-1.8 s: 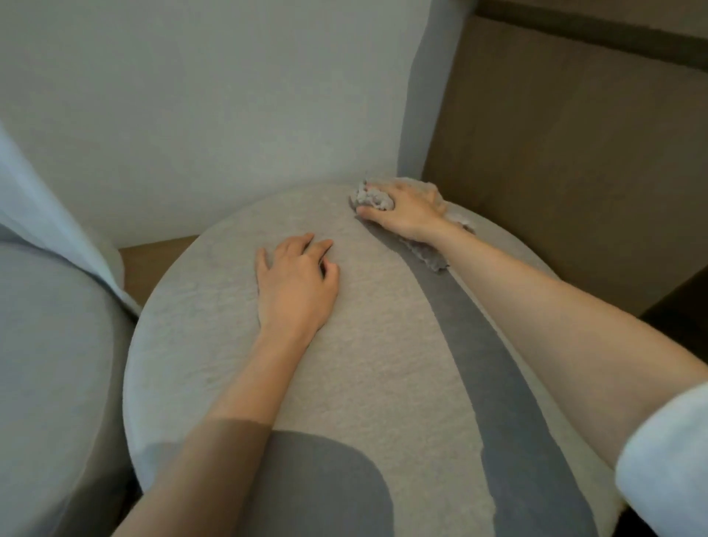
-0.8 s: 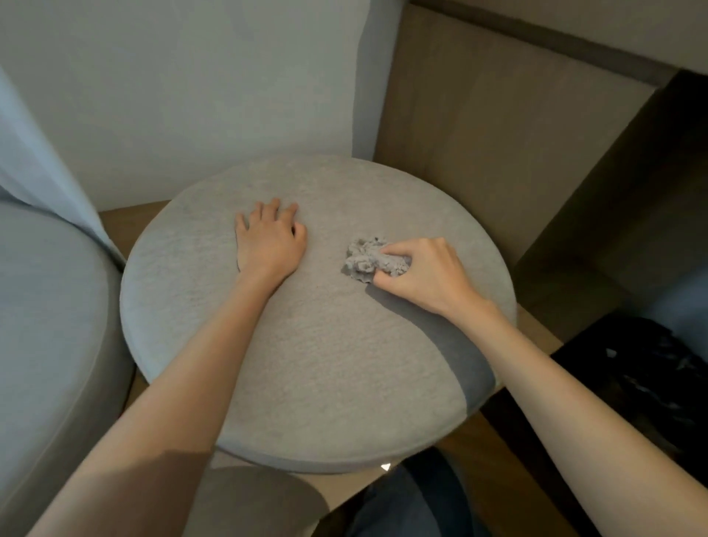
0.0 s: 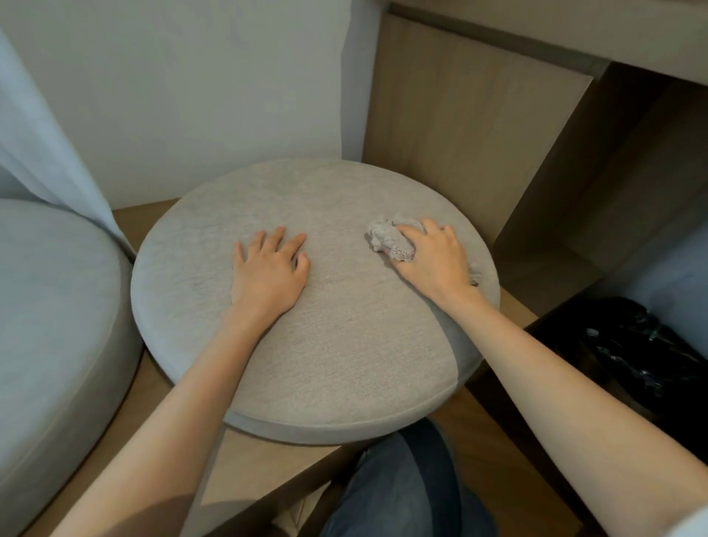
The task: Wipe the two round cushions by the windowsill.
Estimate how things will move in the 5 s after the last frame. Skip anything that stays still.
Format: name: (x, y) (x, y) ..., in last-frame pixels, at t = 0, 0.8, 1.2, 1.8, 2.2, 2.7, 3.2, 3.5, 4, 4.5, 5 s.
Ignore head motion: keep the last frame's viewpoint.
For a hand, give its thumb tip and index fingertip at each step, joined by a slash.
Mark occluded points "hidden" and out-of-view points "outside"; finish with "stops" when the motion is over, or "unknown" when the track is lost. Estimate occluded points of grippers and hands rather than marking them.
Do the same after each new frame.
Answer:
gray cleaning cloth: (396, 239) (396, 276) (374, 253) (376, 284) (405, 282) (337, 328) (217, 334) (184, 280) (175, 222) (244, 170) (226, 173)
left hand: (301, 251)/(299, 229) (300, 305)/(302, 279) (278, 277)/(279, 258) (275, 275)/(276, 258) (243, 284)/(247, 263) (211, 283)/(219, 259) (162, 286)/(157, 254) (127, 266)/(130, 233) (132, 212)/(144, 220) (155, 202)/(158, 192) (156, 206)/(162, 192)
right hand: (384, 250)/(396, 224) (388, 295)/(396, 265) (374, 256)/(376, 234) (381, 295)/(384, 259) (402, 284)/(411, 258) (346, 321)/(340, 295) (206, 334)/(210, 304) (168, 269)/(172, 245) (157, 202)/(163, 188) (234, 149)/(244, 141) (218, 153)/(222, 146)

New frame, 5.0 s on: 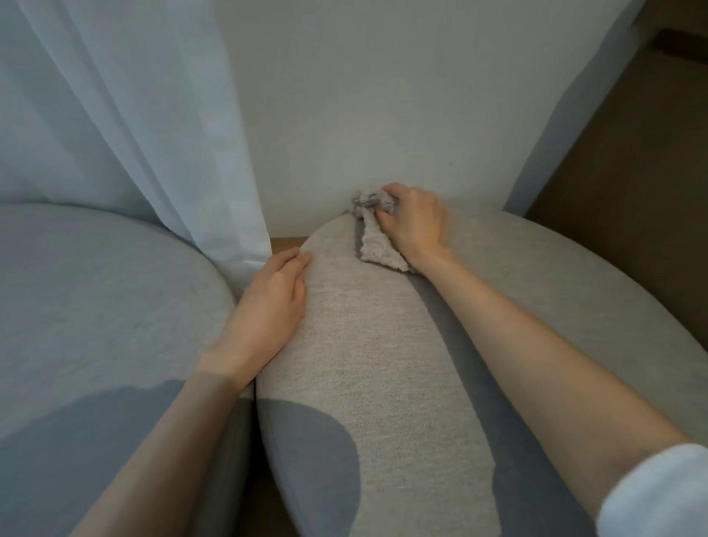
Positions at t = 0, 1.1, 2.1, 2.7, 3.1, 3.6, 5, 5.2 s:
gray cleaning cloth: (377, 227) (554, 343) (507, 505) (475, 333) (592, 458) (590, 466) hidden hidden
left hand: (299, 270)/(306, 247) (392, 332)/(398, 304) (442, 397)/(443, 357) (421, 367)/(418, 324) (417, 377)/(418, 340) (437, 448)/(434, 399) unknown
right hand: (376, 204)/(380, 193) (568, 340)/(572, 316) (520, 510)/(523, 446) (482, 344)/(485, 329) (600, 461)/(595, 438) (605, 485)/(607, 431) unknown

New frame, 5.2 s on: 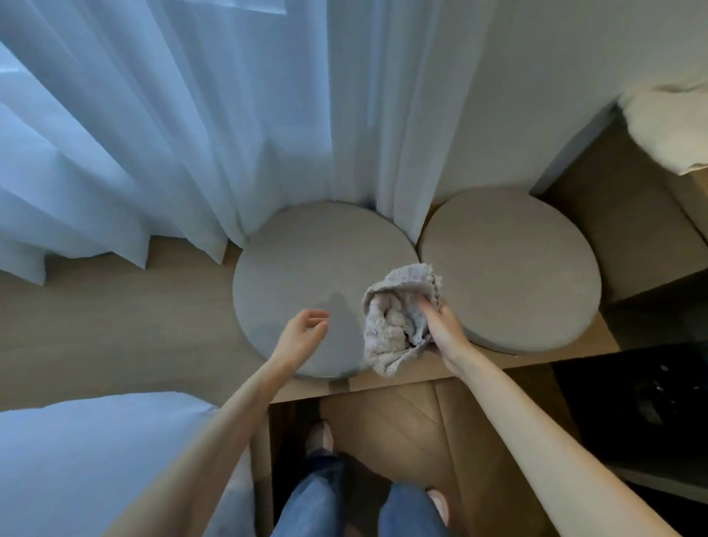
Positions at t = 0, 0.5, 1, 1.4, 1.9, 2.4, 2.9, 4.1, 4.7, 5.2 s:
gray cleaning cloth: (398, 318) (340, 282) (342, 277) (349, 315) (375, 294) (353, 329) (363, 331) (254, 274) (311, 215) (267, 241)
left hand: (326, 320)/(327, 313) (307, 300)/(309, 288) (320, 303)/(318, 290) (318, 304)/(317, 291) (312, 326)/(292, 314) (308, 330)/(289, 320) (306, 332)/(286, 325) (275, 310)/(263, 300) (292, 290)/(284, 276) (292, 290)/(285, 277)
right hand: (413, 295)/(410, 292) (345, 284)/(347, 263) (347, 278)/(342, 265) (351, 316)/(347, 305) (375, 300)/(377, 286) (356, 337)/(354, 325) (365, 337)/(365, 325) (256, 277)/(250, 266) (312, 217)/(317, 212) (271, 243)/(262, 232)

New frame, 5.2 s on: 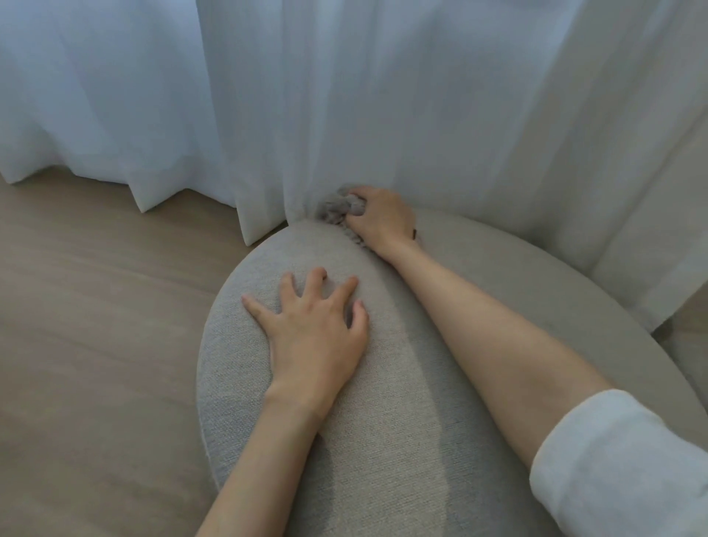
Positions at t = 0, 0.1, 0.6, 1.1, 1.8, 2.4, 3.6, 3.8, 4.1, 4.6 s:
gray cleaning cloth: (345, 211) (391, 210) (406, 225) (562, 263) (572, 305) (585, 393) (406, 472) (411, 437) (383, 306) (305, 396)
left hand: (360, 296)/(354, 268) (359, 296)/(353, 268) (360, 295)/(353, 270) (365, 310)/(355, 279) (383, 332)/(374, 299) (392, 351)/(384, 318) (302, 405)/(250, 346) (289, 418)/(231, 344) (236, 427)/(215, 362) (212, 436)/(191, 369)
right hand: (352, 215)/(344, 192) (398, 212)/(395, 193) (412, 226)/(418, 232) (578, 272)/(577, 253) (590, 322)/(582, 290) (603, 411)/(593, 372) (406, 508)/(395, 445) (424, 466)/(403, 400) (384, 317)/(382, 289) (320, 401)/(300, 361)

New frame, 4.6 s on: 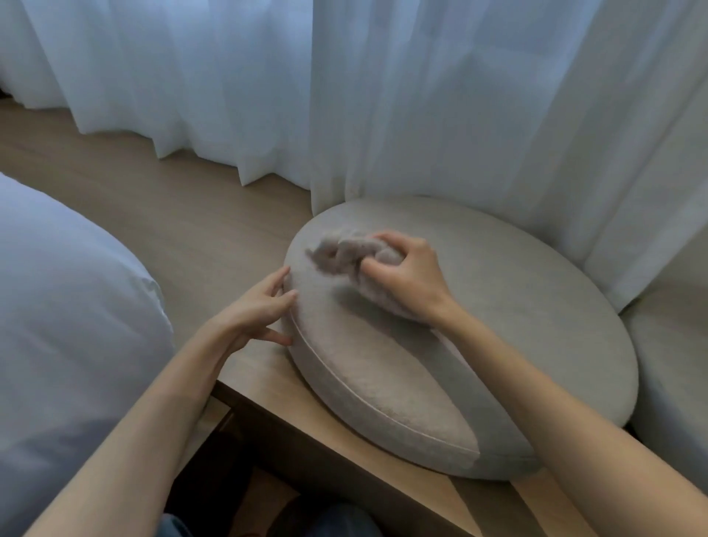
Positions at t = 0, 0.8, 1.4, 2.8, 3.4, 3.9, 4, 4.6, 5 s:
gray cleaning cloth: (356, 261) (318, 258) (478, 400) (616, 499) outside (297, 451) (274, 438) outside (598, 492)
left hand: (299, 294)/(288, 265) (292, 310)/(284, 278) (401, 400)/(395, 313) (505, 426)/(496, 376) (433, 393)/(437, 352) (317, 329)/(335, 310) (316, 324)/(333, 309) (455, 377)/(470, 355) (576, 419)/(584, 392)
right hand: (364, 262)/(355, 246) (314, 263)/(308, 252) (490, 398)/(476, 390) (611, 495)/(609, 466) outside/(478, 530) (301, 470)/(297, 427) (279, 452)/(275, 407) outside/(489, 523) (594, 474)/(604, 441)

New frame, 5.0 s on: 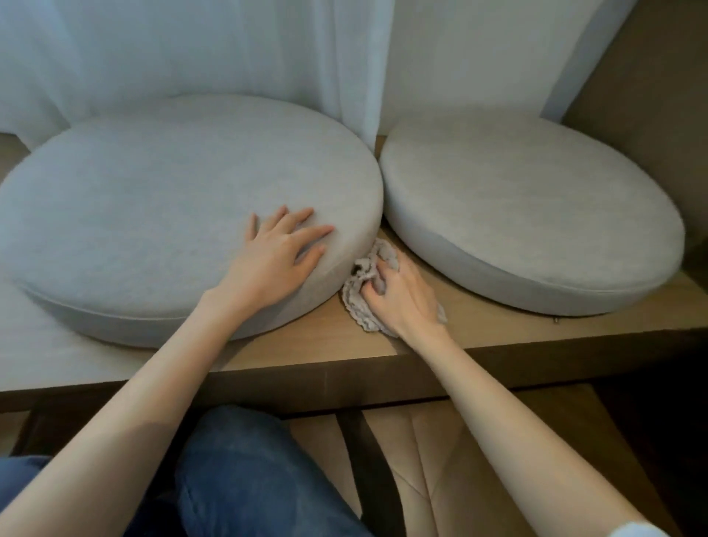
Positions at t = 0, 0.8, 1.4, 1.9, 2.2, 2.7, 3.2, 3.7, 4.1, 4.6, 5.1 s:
gray cleaning cloth: (374, 288) (380, 301) (452, 328) (356, 331) (432, 317) (667, 326) outside outside (695, 290) (619, 340) (524, 326)
left hand: (324, 243)/(331, 220) (366, 251)/(376, 233) (363, 252)/(376, 233) (363, 236)/(373, 226) (367, 219)/(378, 211) (538, 59)/(553, 62) outside (670, 198)/(666, 185) (645, 231)/(644, 211) (549, 238)/(564, 213) (538, 217)/(549, 208)
right hand: (365, 277)/(372, 252) (377, 292)/(388, 271) (457, 324)/(457, 312) (367, 321)/(370, 323) (437, 315)/(445, 314) (704, 295)/(683, 314) outside outside (667, 275)/(681, 258) (615, 325)/(631, 317) (525, 322)/(524, 301)

